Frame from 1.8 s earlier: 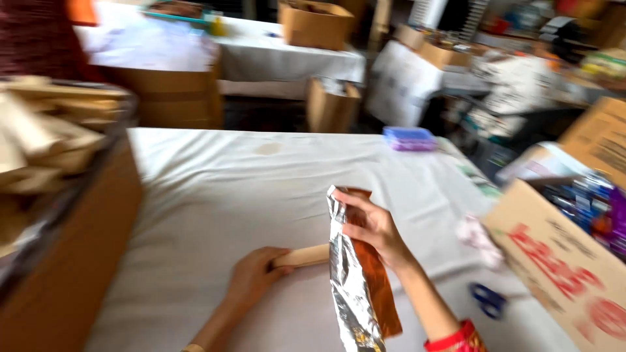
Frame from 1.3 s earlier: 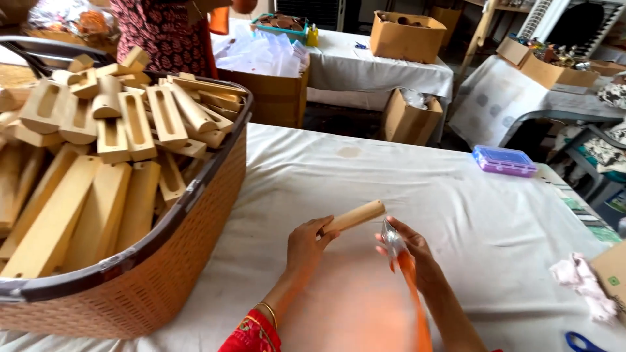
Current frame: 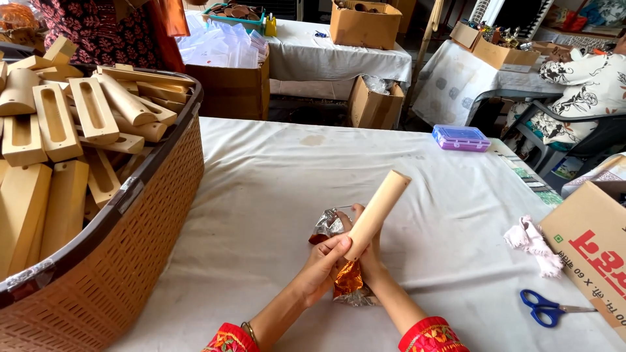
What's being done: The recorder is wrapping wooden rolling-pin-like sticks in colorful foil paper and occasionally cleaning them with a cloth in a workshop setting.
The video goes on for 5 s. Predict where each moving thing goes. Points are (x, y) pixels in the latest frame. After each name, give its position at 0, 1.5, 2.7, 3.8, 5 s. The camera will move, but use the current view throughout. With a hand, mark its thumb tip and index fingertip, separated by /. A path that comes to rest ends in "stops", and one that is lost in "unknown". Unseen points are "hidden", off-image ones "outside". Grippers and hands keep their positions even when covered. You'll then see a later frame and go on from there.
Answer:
wooden stick: (377, 215) (348, 262) hidden hidden hidden
orange and silver foil sheet: (344, 264) (338, 245) (330, 239) (342, 253) (344, 250)
left hand: (345, 239)/(359, 241) (325, 264)/(325, 248) (344, 294)/(333, 265) (336, 262)/(328, 255) (337, 279)/(335, 256)
right hand: (345, 223)/(351, 213) (345, 270)/(347, 245) (333, 276)/(333, 255) (347, 266)/(343, 258) (353, 250)/(350, 246)

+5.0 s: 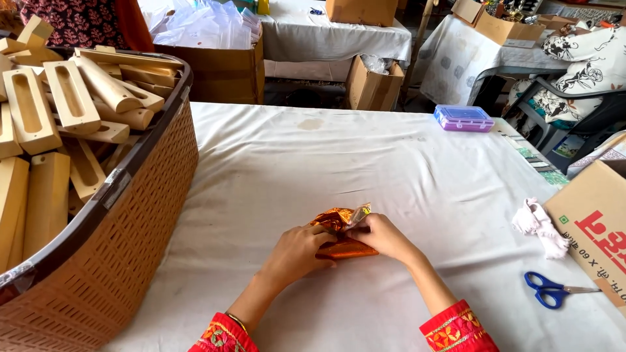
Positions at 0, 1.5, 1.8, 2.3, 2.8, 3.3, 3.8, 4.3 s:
orange and silver foil sheet: (342, 235) (335, 231) (331, 231) (344, 231) (333, 227) stops
left hand: (335, 264)/(333, 241) (314, 217)/(308, 205) (293, 211)/(285, 203) (333, 234)/(316, 238) (316, 247)/(328, 233) (314, 242)/(323, 233) (316, 239)/(320, 229) (313, 237)/(319, 229)
right hand: (351, 235)/(348, 231) (349, 258)/(345, 233) (349, 250)/(350, 228) (360, 239)/(359, 225) (356, 236)/(352, 223) (355, 219)/(374, 205) (360, 210)/(363, 217) (353, 234)/(349, 217)

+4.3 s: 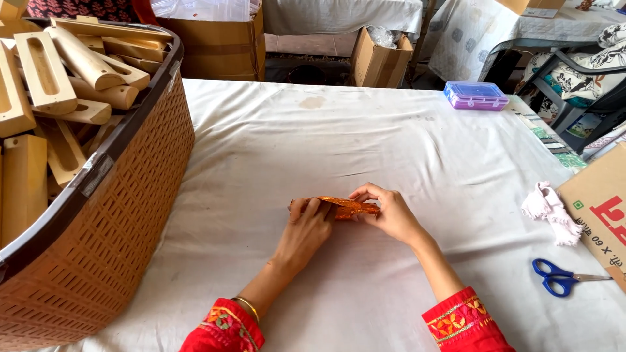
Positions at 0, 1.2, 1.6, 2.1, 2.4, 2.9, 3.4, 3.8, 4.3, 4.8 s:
left hand: (313, 219)/(319, 211) (318, 216)/(335, 197) (318, 214)/(329, 199) (313, 212)/(331, 196) (315, 210)/(328, 192) (315, 210)/(326, 193) (319, 207)/(324, 186) (321, 209)/(322, 186) (321, 209)/(319, 191) (313, 209)/(316, 189)
right hand: (355, 217)/(351, 199) (365, 213)/(352, 199) (364, 214)/(348, 197) (356, 218)/(349, 200) (363, 213)/(348, 198) (352, 214)/(347, 195) (350, 209)/(345, 194) (350, 210)/(347, 192) (352, 207)/(350, 193) (360, 200)/(355, 186)

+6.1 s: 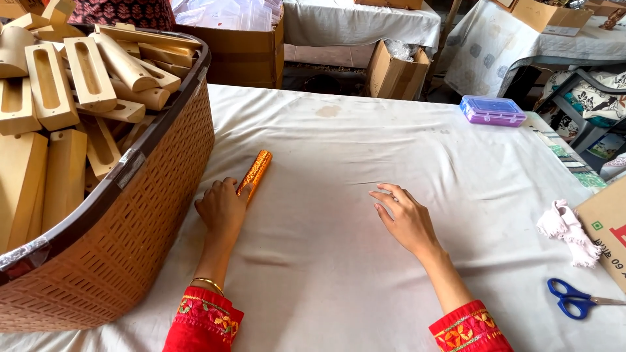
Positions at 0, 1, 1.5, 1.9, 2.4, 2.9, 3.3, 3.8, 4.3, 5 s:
orange and silver foil sheet: (251, 180) (248, 173) (244, 170) (240, 176) (234, 185) stops
pale pink cloth: (568, 232) (551, 227) (550, 218) (414, 203) (403, 207) (403, 209) (405, 205) stops
slotted wooden stick: (90, 72) (90, 72) (90, 72) (90, 72) (90, 72) (84, 69) (79, 67) (115, 42) (145, 60) (343, 172)
rounded wooden stick: (122, 62) (122, 62) (122, 62) (122, 62) (122, 62) (122, 62) (120, 53) (133, 28) (136, 50) (349, 160)
left hand: (249, 187)/(234, 184) (263, 180)/(249, 168) (268, 180)/(259, 171) (278, 182)/(270, 178) (228, 141)/(214, 138) (112, 75)/(88, 68) (121, 86)/(58, 17) (147, 49)/(100, 17) (142, 76)/(122, 69) (331, 181)/(320, 168)
right hand: (378, 205)/(372, 194) (527, 243)/(545, 230) (529, 229)/(540, 234) (408, 200)/(411, 192) (396, 206)/(398, 192) stops

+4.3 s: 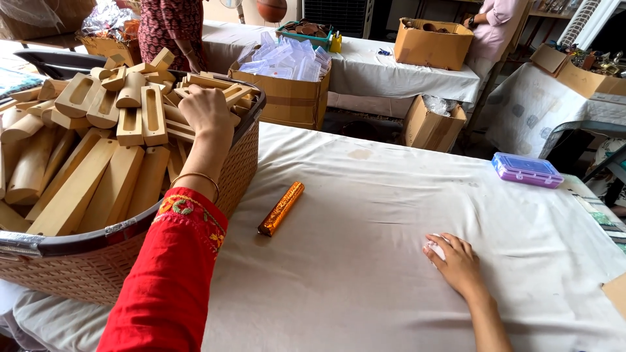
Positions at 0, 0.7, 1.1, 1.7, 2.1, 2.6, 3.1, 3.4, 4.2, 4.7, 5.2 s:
pale pink cloth: (434, 248) (436, 246) (434, 250) (401, 238) (405, 266) (390, 262) (387, 259) (367, 262) (400, 251) stops
slotted wooden stick: (223, 104) (377, 210) (376, 239) (386, 275) (384, 263) (376, 258) (381, 259) (394, 254) (385, 256) stops
rounded wooden stick: (217, 96) (383, 200) (367, 224) (362, 229) stops
left hand: (219, 116)/(205, 110) (364, 218)/(355, 205) (370, 248)/(361, 229) (368, 286)/(370, 255) (367, 273)/(365, 259) (370, 270)/(358, 241) (375, 277)/(360, 236) stops
right hand: (425, 250)/(429, 238) (427, 249)/(431, 236) (430, 248)/(429, 237) (405, 244)/(404, 229) (406, 264)/(400, 257) (389, 260)/(386, 250) (390, 261)/(385, 252) (368, 265)/(368, 258) (398, 256)/(394, 249) stops

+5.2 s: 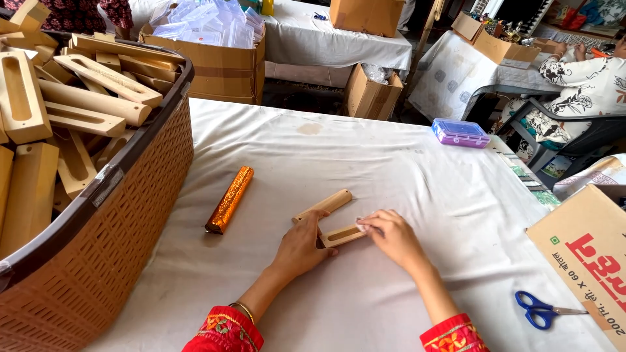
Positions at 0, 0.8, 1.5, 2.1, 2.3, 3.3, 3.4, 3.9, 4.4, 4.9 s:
pale pink cloth: (364, 227) (334, 242) (362, 236) (371, 231) (339, 241) (374, 226) (371, 218) (374, 229) (382, 231) (350, 244)
slotted wooden stick: (349, 234) (362, 232) (349, 239) (355, 238) (357, 239) (354, 234) (358, 238) (370, 232) (366, 238) (364, 234)
left hand: (337, 257)/(324, 217) (332, 248)/(329, 216) (335, 257)/(328, 223) (339, 256)/(325, 214) (337, 257)/(325, 217) (336, 249)/(331, 216) (339, 243)/(333, 219) (345, 258)/(332, 247) (345, 257)/(334, 241) (341, 253)/(329, 240)
right hand: (363, 230)/(357, 224) (340, 249)/(335, 245) (363, 243)/(357, 238) (367, 237)/(360, 231) (346, 242)/(342, 233) (373, 226)/(367, 222) (373, 220)/(365, 215) (374, 232)/(366, 227) (379, 225)/(375, 220) (347, 247)/(341, 236)

